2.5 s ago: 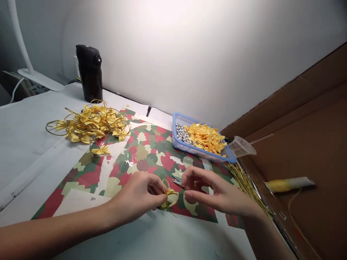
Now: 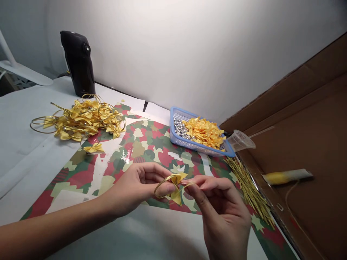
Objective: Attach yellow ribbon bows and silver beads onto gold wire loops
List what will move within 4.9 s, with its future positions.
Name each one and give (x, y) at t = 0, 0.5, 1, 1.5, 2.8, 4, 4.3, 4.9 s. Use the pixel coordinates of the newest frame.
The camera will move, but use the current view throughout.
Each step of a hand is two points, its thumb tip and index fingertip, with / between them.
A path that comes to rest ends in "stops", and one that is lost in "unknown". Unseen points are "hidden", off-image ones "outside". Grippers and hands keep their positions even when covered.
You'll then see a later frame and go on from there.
left hand: (181, 186)/(171, 183) (179, 186)/(170, 187) (179, 186)/(174, 183) (179, 189)/(177, 183) (179, 190)/(179, 186) (178, 188)/(177, 183) (178, 186)/(176, 184) (173, 184)/(166, 176)
right hand: (191, 183)/(200, 190) (191, 181)/(202, 189) (191, 181)/(200, 191) (191, 180)/(201, 191) (190, 180)/(202, 197) (185, 186)/(198, 199) (183, 188)/(193, 190) (175, 186)/(168, 187)

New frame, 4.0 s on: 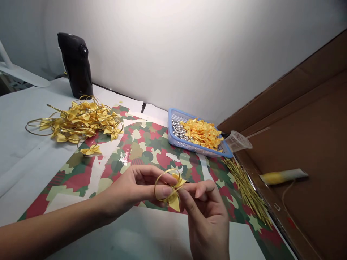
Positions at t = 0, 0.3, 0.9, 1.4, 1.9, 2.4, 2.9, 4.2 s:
yellow ribbon bow on gold wire loop: (174, 191) (173, 188) (169, 188) (169, 191) (167, 186) (167, 186) (169, 188) (168, 190)
left hand: (176, 190)/(175, 185) (175, 188)/(173, 186) (171, 187)/(164, 178) (172, 194)/(158, 183) (172, 184)/(157, 178) (173, 186)/(156, 178) (172, 188)/(158, 182) (172, 195)/(157, 183)
right hand: (182, 188)/(195, 201) (180, 190)/(191, 192) (173, 188)/(166, 190) (173, 185)/(169, 192) (179, 191)/(169, 196) (182, 226)/(174, 216) (179, 197)/(173, 190) (175, 190)/(168, 195)

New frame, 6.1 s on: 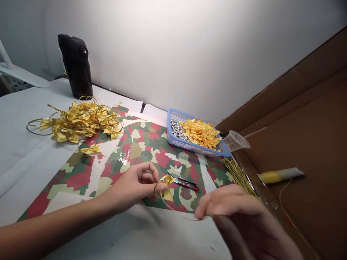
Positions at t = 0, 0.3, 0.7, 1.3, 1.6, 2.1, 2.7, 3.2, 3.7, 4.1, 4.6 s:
left hand: (173, 192)/(154, 183) (174, 190)/(158, 184) (173, 184)/(160, 182) (173, 185)/(160, 181) (173, 184)/(160, 182) (171, 186)/(159, 183) (172, 186)/(155, 180) (171, 186)/(146, 177) (172, 188)/(148, 175) (169, 184)/(147, 175) (168, 184)/(147, 175)
right hand: (207, 205)/(202, 211) (181, 197)/(175, 199) (181, 193)/(173, 191) (182, 193)/(172, 192) (182, 193)/(173, 192) (181, 193)/(172, 191) (180, 191)/(171, 190) (179, 189)/(172, 189) (179, 190)/(172, 190) (175, 191)/(170, 192) (174, 190)/(168, 191)

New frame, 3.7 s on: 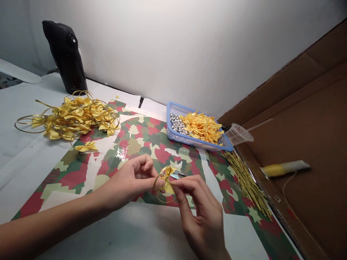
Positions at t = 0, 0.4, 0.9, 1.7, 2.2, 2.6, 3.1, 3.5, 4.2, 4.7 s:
yellow ribbon bow on gold wire loop: (165, 179) (165, 180) (164, 180) (164, 180) (163, 180) (164, 179) (165, 184) (165, 189) (160, 168) (160, 172)
left hand: (170, 185)/(144, 173) (167, 182)/(144, 173) (166, 182)/(144, 172) (164, 183)/(144, 173) (163, 183)/(144, 172) (164, 181)/(144, 172) (163, 187)/(146, 175) (167, 190)/(148, 179) (159, 169)/(140, 166) (156, 172)/(141, 174)
right hand: (178, 187)/(171, 188) (174, 188)/(168, 190) (173, 188)/(166, 189) (172, 189)/(165, 188) (173, 188)/(164, 189) (173, 190)/(171, 186) (174, 187)/(179, 192) (186, 178)/(180, 167) (178, 191)/(180, 182) (190, 165)/(194, 154)

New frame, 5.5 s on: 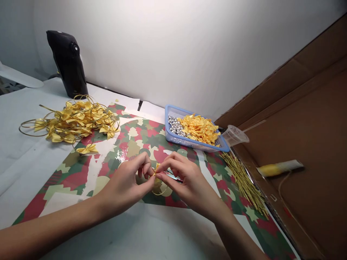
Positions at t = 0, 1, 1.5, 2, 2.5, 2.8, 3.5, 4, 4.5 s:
yellow ribbon bow on gold wire loop: (157, 177) (158, 177) (162, 176) (161, 176) (161, 177) (162, 178) (164, 179) (163, 182) (158, 163)
left hand: (154, 174)/(143, 177) (157, 174)/(145, 172) (160, 172)/(150, 172) (162, 169)/(152, 166) (163, 174)/(152, 168) (162, 177)/(153, 171) (163, 177)/(154, 171) (165, 180)/(161, 179) (163, 167)/(153, 164)
right hand: (158, 173)/(156, 177) (162, 162)/(161, 167) (163, 163)/(163, 169) (162, 163)/(162, 168) (165, 161)/(165, 167) (168, 159)/(168, 166) (173, 156)/(172, 162) (165, 160)/(163, 164) (162, 170)/(159, 173)

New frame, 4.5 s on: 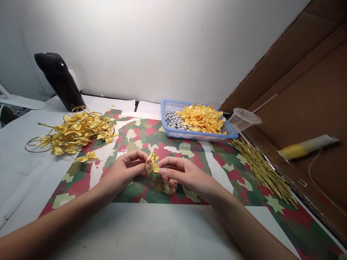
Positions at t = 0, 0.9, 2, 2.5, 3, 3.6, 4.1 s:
yellow ribbon bow on gold wire loop: (152, 163) (154, 174) (151, 174) (151, 172) (149, 174) (150, 174) (150, 177)
left hand: (158, 167)/(149, 165) (154, 169)/(141, 168) (152, 171)/(137, 167) (152, 172)/(137, 167) (154, 173)/(137, 168) (152, 174)/(137, 168) (152, 177)/(141, 171)
right hand: (156, 170)/(157, 173) (150, 163)/(154, 169) (147, 164)/(153, 171) (149, 156)/(157, 164) (150, 151)/(155, 159) (155, 148)/(158, 156) (160, 147)/(162, 153)

